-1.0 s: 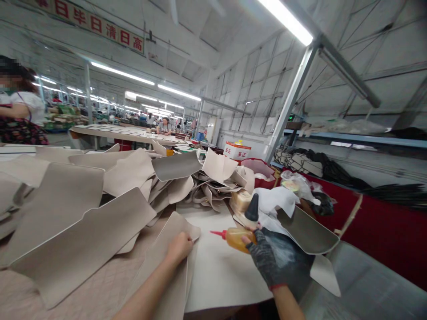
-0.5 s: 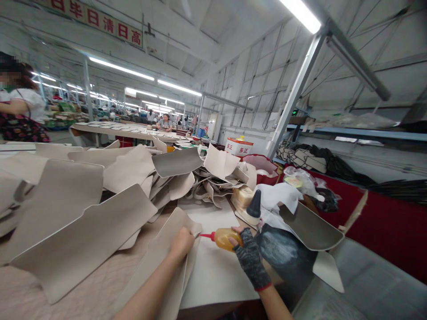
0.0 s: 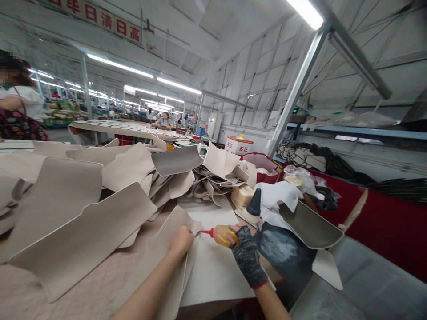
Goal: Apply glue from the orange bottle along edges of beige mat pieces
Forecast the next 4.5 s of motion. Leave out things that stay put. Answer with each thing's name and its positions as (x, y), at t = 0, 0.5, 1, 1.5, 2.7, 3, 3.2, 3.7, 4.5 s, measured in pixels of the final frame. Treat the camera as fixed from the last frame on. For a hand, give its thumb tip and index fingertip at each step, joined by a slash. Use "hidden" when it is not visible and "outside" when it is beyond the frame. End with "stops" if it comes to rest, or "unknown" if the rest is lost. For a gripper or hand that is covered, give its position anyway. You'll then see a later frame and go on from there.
orange glue bottle with red nozzle: (224, 236) (222, 235) (222, 236) (224, 241) (228, 276) (229, 285) (230, 293) (246, 276) (235, 243)
beige mat piece: (167, 258) (166, 258) (166, 258) (166, 258) (168, 267) stops
left hand: (194, 234)/(191, 237) (194, 235)/(191, 238) (195, 235)/(193, 239) (195, 236)/(193, 239) (198, 237)/(195, 240) (198, 237)/(195, 240) (198, 237)/(195, 240) (196, 238)/(195, 242) (186, 247)/(195, 236)
right hand: (231, 237)/(230, 228) (229, 236)/(227, 228) (228, 236)/(227, 228) (232, 238)/(231, 231) (238, 268)/(236, 261) (240, 276)/(237, 267) (240, 283)/(237, 273) (256, 265)/(251, 263) (237, 244)/(235, 239)

